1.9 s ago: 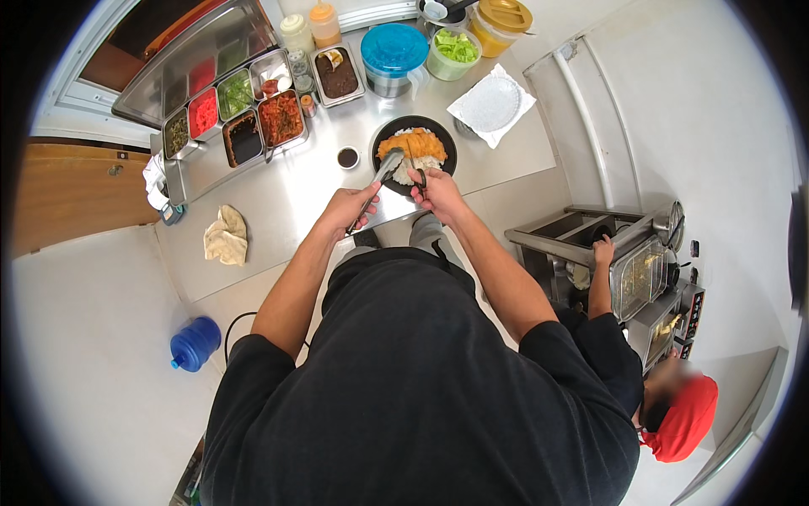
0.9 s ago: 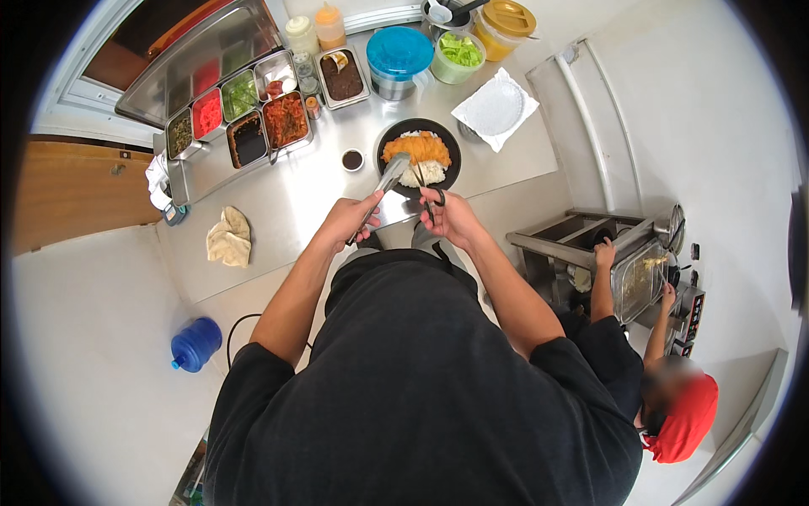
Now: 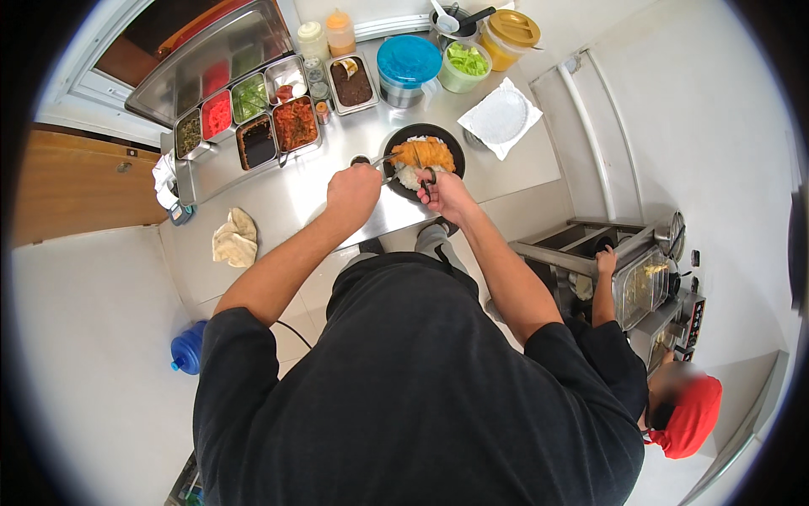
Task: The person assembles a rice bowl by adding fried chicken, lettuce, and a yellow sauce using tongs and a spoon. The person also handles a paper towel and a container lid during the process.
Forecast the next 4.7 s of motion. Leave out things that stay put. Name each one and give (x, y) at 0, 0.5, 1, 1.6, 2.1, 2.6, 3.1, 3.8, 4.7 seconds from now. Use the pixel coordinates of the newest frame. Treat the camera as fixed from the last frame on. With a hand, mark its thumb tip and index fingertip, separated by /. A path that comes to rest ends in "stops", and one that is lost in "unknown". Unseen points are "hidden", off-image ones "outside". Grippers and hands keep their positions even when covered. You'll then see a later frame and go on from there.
large metal tongs: (382, 170) (381, 188) (386, 169) (385, 173) (384, 172) (385, 163) (383, 160) (386, 165) (373, 168)
black-handled kitchen scissors: (423, 178) (430, 197) (424, 201) (424, 184) (428, 192) (424, 202) (420, 200) (412, 188) (434, 227)
left hand: (370, 190)/(362, 183) (371, 213)/(358, 205) (363, 177)/(361, 179) (366, 186)/(361, 183) (363, 187)/(359, 185) (364, 166)/(363, 166) (363, 162)/(362, 162) (367, 159)/(366, 159) (363, 191)/(344, 184)
right hand: (416, 170)/(422, 180) (419, 192)/(427, 200) (415, 196)/(422, 206) (418, 187)/(423, 194) (416, 193)/(424, 199) (414, 203)/(426, 209) (410, 200)/(419, 207) (399, 185)/(408, 193) (425, 229)/(436, 231)

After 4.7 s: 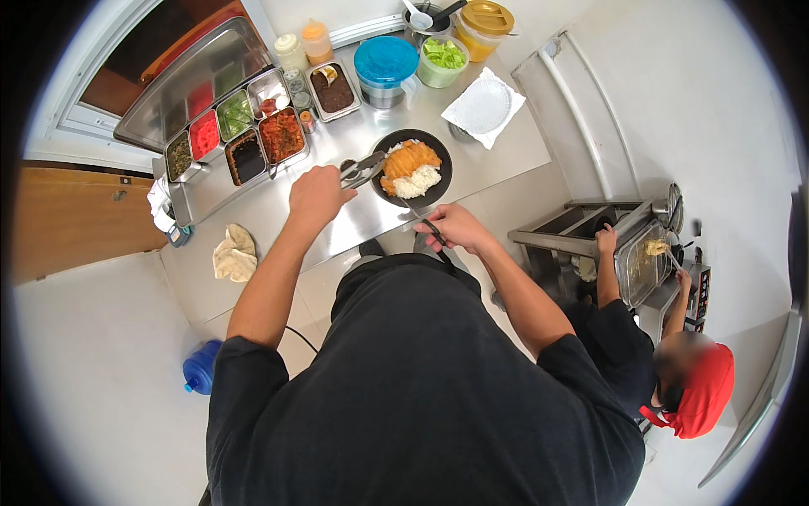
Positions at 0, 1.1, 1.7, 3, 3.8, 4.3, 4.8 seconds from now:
large metal tongs: (359, 172) (367, 167) (377, 189) (463, 98) (541, 173) (605, 219) hidden
black-handled kitchen scissors: (426, 224) (501, 171) hidden hidden hidden hidden hidden
left hand: (352, 195)/(333, 191) (369, 170)/(371, 187) (360, 193)/(390, 190) (469, 109)/(475, 125) (549, 197)/(524, 176) (535, 205)/(524, 207) (504, 228)/(495, 230)
right hand: (417, 226)/(429, 228) (491, 170)/(496, 166) (427, 19)/(426, 19) (473, 148)/(480, 163) (529, 208)/(527, 222) (610, 205)/(602, 215) (625, 262)/(621, 263)

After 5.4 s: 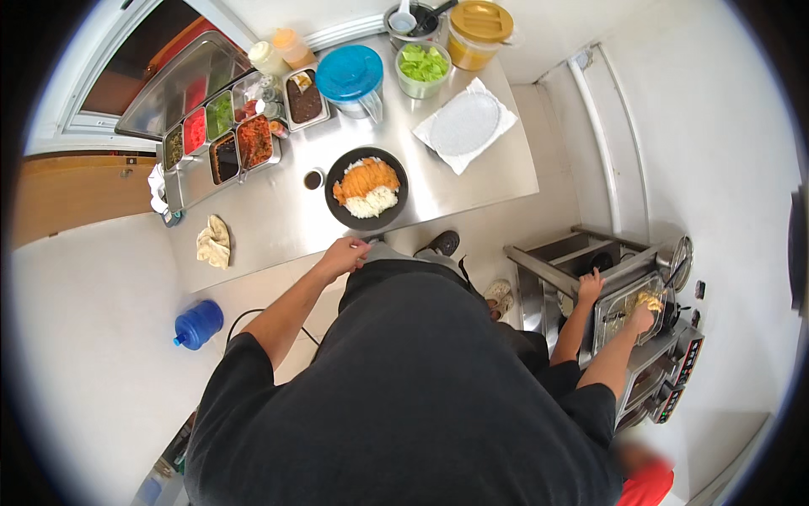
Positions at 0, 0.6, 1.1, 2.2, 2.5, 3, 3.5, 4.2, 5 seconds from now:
small thin metal tongs: hidden hidden hidden (458, 72) (453, 74) (442, 77) (450, 75) (442, 72) (463, 54)
left hand: (371, 246)/(367, 249) (362, 204)/(358, 199) (335, 243)/(339, 240) (353, 215)/(356, 211) (355, 204)/(358, 201) (357, 201)/(359, 199) (356, 203)/(360, 200) (352, 202)/(348, 200) (349, 198)/(347, 194)
right hand: (605, 273)/(600, 266) (474, 67)/(476, 63) (428, 7)/(430, 12) (472, 66)/(481, 80) (469, 73)/(476, 78) (455, 68)/(459, 69) (464, 70)/(468, 73) (450, 70)/(455, 73) (470, 58)/(477, 56)

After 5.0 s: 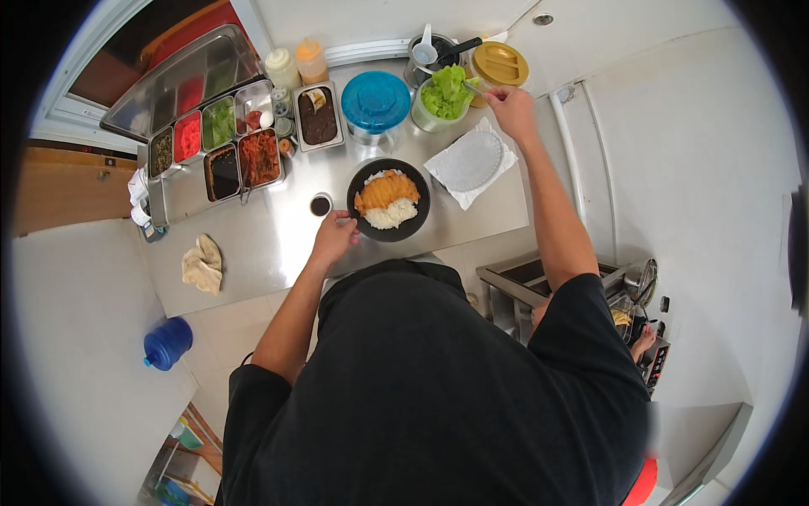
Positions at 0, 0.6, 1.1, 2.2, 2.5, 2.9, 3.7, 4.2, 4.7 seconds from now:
small thin metal tongs: (478, 91) (504, 113) (408, 209) (421, 204) (419, 212) (477, 132) (413, 201) (442, 181) (471, 118)
bunch of green lettuce leaves: (451, 83) (475, 114) (394, 209) (392, 213) (391, 213) (382, 217) stops
left hand: (355, 221)/(350, 217) (352, 213)/(350, 210) (353, 210)/(351, 208) (350, 223)/(350, 220) (348, 229)/(348, 226) (341, 237)/(341, 234) (339, 243)/(339, 241) (331, 251)/(332, 248) (332, 251)/(334, 250)
right hand: (486, 96)/(490, 95) (525, 126)/(523, 124) (417, 216)/(419, 205) (429, 214)/(434, 203) (430, 218)/(431, 210) (493, 145)/(495, 139) (426, 199)/(426, 184) (450, 187)/(454, 181) (469, 132)/(476, 121)

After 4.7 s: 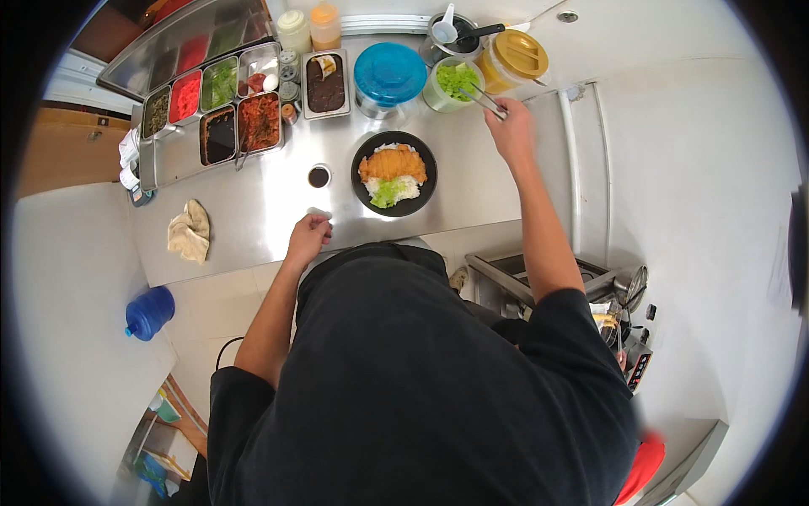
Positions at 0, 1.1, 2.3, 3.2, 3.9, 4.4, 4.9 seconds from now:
small thin metal tongs: (485, 101) (423, 197) (421, 201) (479, 137) (488, 111) (480, 107) (452, 150)
left hand: (326, 224)/(328, 223) (311, 232)/(312, 231) (309, 237)/(312, 237) (312, 233)/(314, 235) stops
right hand: (481, 115)/(490, 105) (430, 206)/(436, 200) (427, 210)/(432, 204) (479, 148)/(485, 145) (492, 123)/(502, 116) (479, 116)/(491, 110) (460, 161)/(471, 151)

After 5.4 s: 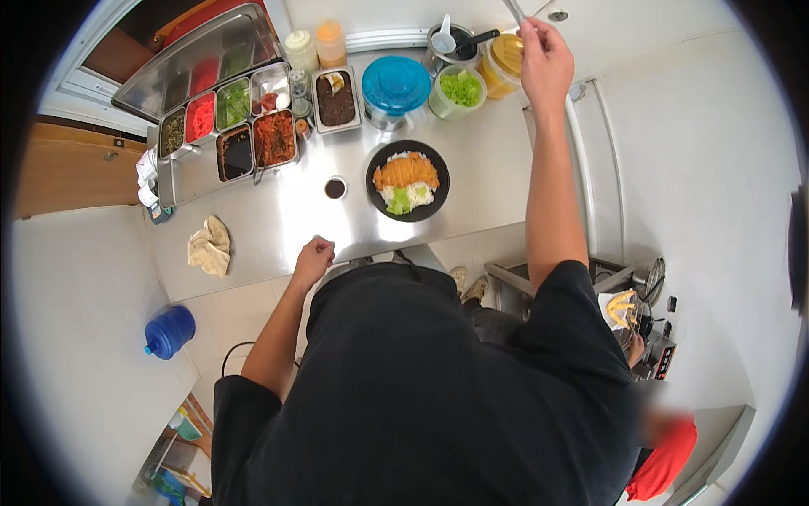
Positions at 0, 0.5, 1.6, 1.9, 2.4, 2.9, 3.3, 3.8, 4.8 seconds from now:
small thin metal tongs: (517, 14) (473, 59) (445, 200) (495, 95) (468, 154) (431, 217) (419, 218) (475, 156) (435, 215)
right hand: (522, 32)/(523, 29) (481, 60)/(477, 62) (453, 205)/(457, 200) (499, 109)/(505, 106) (468, 157)/(471, 145) (434, 225)/(438, 214) (426, 228)/(429, 217) (480, 167)/(484, 160) (444, 226)/(441, 212)

